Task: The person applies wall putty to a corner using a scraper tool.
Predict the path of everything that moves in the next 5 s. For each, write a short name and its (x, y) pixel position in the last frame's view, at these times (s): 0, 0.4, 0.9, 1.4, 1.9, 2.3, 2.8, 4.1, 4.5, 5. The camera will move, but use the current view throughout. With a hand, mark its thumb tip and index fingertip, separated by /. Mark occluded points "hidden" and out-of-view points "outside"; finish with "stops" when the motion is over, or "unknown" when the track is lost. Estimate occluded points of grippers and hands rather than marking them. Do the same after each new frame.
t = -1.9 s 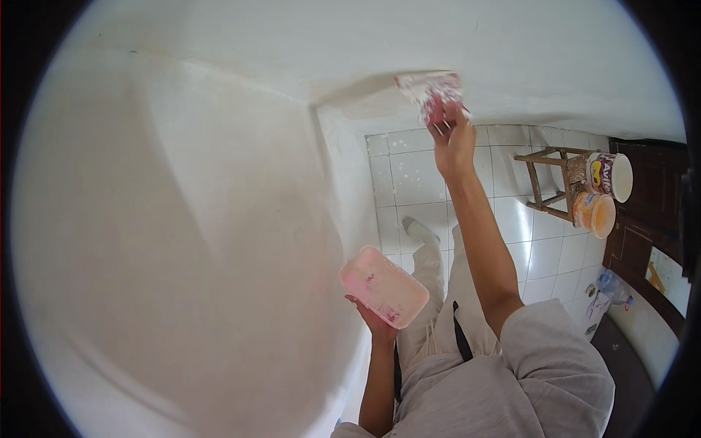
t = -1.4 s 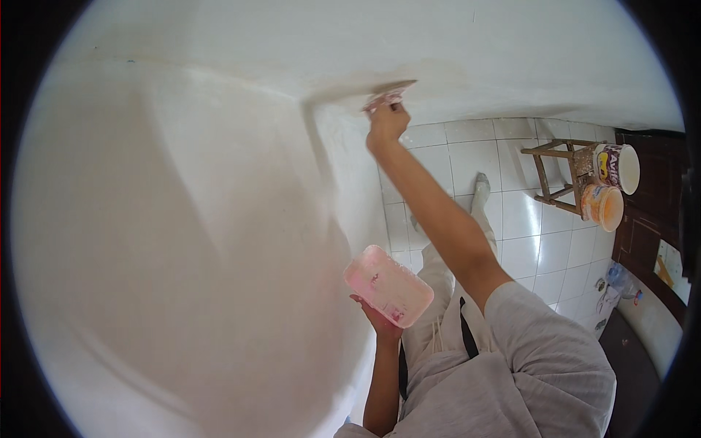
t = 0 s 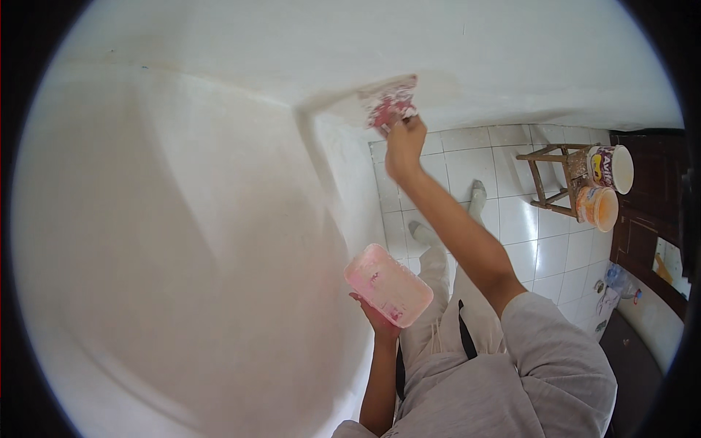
pink plastic putty tub: (389, 286) (389, 281) (387, 281) (385, 285) (387, 286) (387, 285) (410, 274) (378, 294) (388, 288) (385, 289)
red putty scraper: (390, 103) (434, 99) (484, 124) (416, 91) (422, 129) (432, 87) (463, 99) (407, 116) (426, 124) (375, 142)
left hand: (351, 296)/(372, 274) (353, 295)/(374, 270) (350, 293)/(373, 266) (345, 293)/(370, 267) (350, 296)/(368, 272) (351, 294)/(371, 272) (376, 281)/(398, 261) (347, 305)/(365, 284) (355, 298)/(372, 279) (352, 300)/(370, 278)
right hand: (390, 116)/(389, 108) (444, 100)/(440, 97) (485, 125)/(487, 122) (428, 112)/(426, 103) (425, 128)/(425, 122) (443, 100)/(445, 91) (468, 100)/(469, 94) (420, 114)/(413, 111) (424, 126)/(429, 123) (378, 143)/(378, 140)

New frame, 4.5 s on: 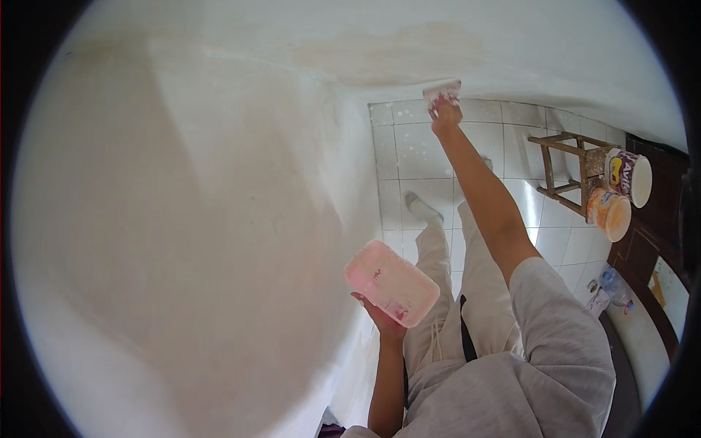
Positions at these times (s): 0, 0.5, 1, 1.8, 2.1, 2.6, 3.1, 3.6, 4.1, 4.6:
red putty scraper: (442, 94) (384, 110) (444, 77) (367, 89) (419, 108) (457, 69) (427, 73) (468, 117) (533, 70) (434, 109)
left hand: (355, 295)/(374, 272) (351, 297)/(372, 271) (353, 293)/(375, 268) (351, 294)/(374, 270) (354, 292)/(376, 267) (351, 292)/(376, 262) (354, 291)/(377, 260) (357, 287)/(382, 258) (355, 286)/(378, 260) (352, 294)/(374, 269)
right hand: (440, 97)/(446, 94) (388, 111)/(389, 108) (455, 79)/(454, 72) (369, 91)/(368, 94) (423, 100)/(422, 99) (464, 81)/(461, 71) (438, 74)/(433, 66) (478, 116)/(475, 112) (548, 93)/(543, 85) (450, 103)/(446, 99)

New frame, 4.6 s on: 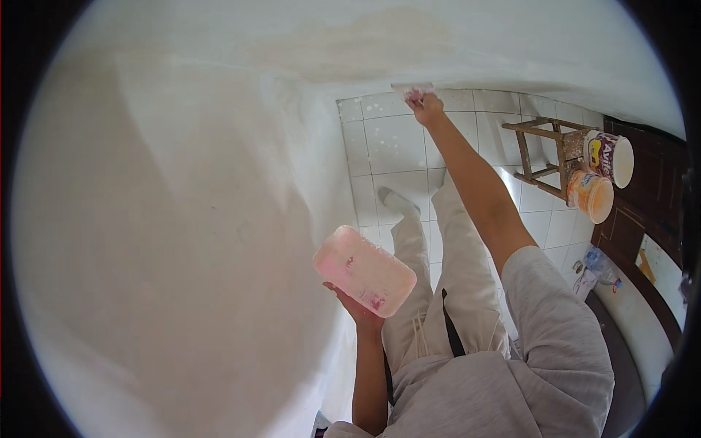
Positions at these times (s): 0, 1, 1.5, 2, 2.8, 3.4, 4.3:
pink plastic putty tub: (365, 272) (357, 284) (374, 270) (379, 272) (375, 269) (374, 284) (538, 363)
red putty scraper: (413, 93) (363, 105) (404, 106) (368, 84) (419, 100) (494, 245) hidden
left hand: (330, 283)/(352, 257) (324, 299)/(341, 274) (339, 282)/(360, 256) (343, 283)/(364, 261) (341, 282)/(359, 258) (320, 315)/(346, 263) outside/(535, 277)
right hand: (430, 86)/(426, 83) (372, 100)/(370, 100) (415, 105)/(410, 102) (373, 83)/(369, 78) (426, 107)/(423, 103) (532, 260)/(521, 220) unknown

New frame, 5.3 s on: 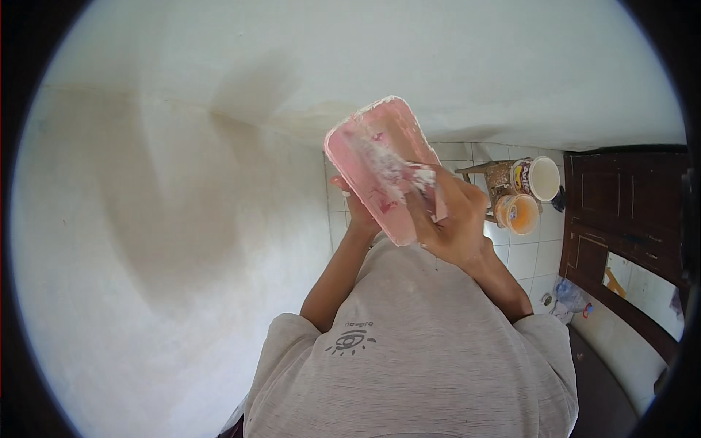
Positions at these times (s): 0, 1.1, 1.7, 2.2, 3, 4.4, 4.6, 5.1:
pink plastic putty tub: (383, 170) (375, 173) (373, 168) (383, 167) (392, 155) (358, 175) (318, 199) (305, 252)
red putty scraper: (392, 169) (404, 162) (392, 168) (405, 155) (402, 144) (419, 153) (399, 169) (359, 201)
left hand: (322, 178)/(359, 143) (335, 183)/(367, 145) (335, 185)/(357, 149) (342, 176)/(375, 137) (354, 158)/(384, 129) (315, 181)/(340, 160) (283, 209)/(305, 188) (280, 259)/(294, 244)
right hand: (416, 193)/(415, 174) (414, 174)/(414, 165) (409, 178)/(406, 167) (422, 167)/(419, 156) (419, 157)/(418, 148) (423, 147)/(398, 148) (407, 169)/(393, 163) (367, 206)/(365, 200)

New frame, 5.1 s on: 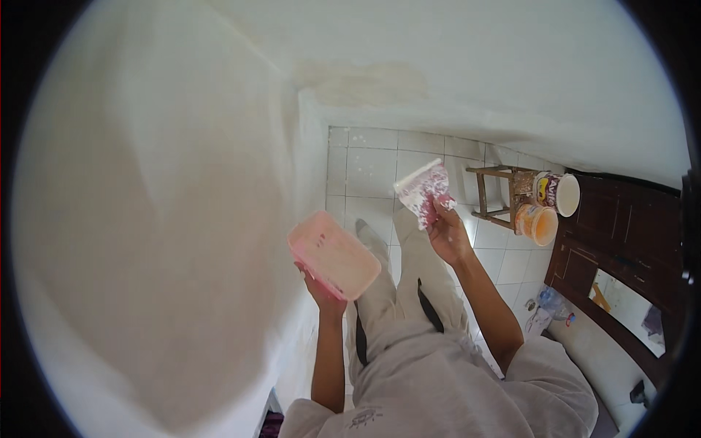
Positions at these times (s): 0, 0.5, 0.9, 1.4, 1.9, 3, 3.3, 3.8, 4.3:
pink plastic putty tub: (334, 256) (336, 263) (340, 263) (338, 261) (342, 257) (348, 256) (344, 260) (344, 259) (361, 248)
red putty scraper: (425, 194) (374, 126) (390, 118) (378, 109) (367, 112) (366, 121) (373, 112) (361, 109) (398, 110)
left hand: (297, 265)/(315, 243) (310, 267)/(324, 254) (313, 269)/(326, 256) (314, 265)/(324, 257) (317, 262)/(328, 252) (323, 263)/(334, 251) (320, 268)/(331, 256) (322, 266)/(332, 255) (329, 259)/(339, 248)
right hand: (437, 202)/(432, 195) (378, 125)/(377, 124) (393, 124)/(392, 123) (381, 109)/(379, 108) (376, 113)/(372, 112) (368, 120)/(366, 119) (379, 116)/(377, 115) (372, 109)/(369, 108) (386, 122)/(384, 121)

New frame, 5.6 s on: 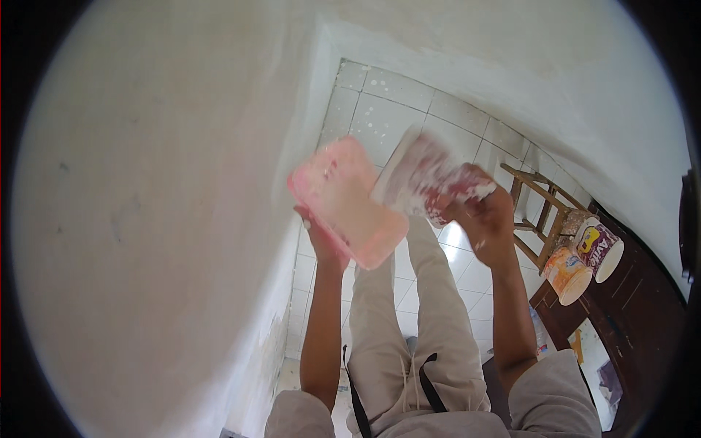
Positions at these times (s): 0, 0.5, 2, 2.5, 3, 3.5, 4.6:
pink plastic putty tub: (346, 203) (370, 199) (362, 179) (343, 185) (355, 196) (338, 202) (337, 216)
red putty scraper: (429, 178) (389, 198) (439, 177) (444, 72) (449, 92) (417, 73) (469, 89)
left hand: (294, 212)/(319, 189) (320, 202)/(360, 158) (311, 184)/(344, 154) (301, 189)/(329, 168) (309, 198)/(334, 180) (296, 203)/(324, 185) (296, 219)/(322, 203)
right hand: (454, 192)/(451, 180) (418, 215)/(423, 183) (453, 189)/(448, 170) (449, 69)/(451, 68) (441, 91)/(445, 90) (424, 80)/(425, 75) (472, 94)/(468, 88)

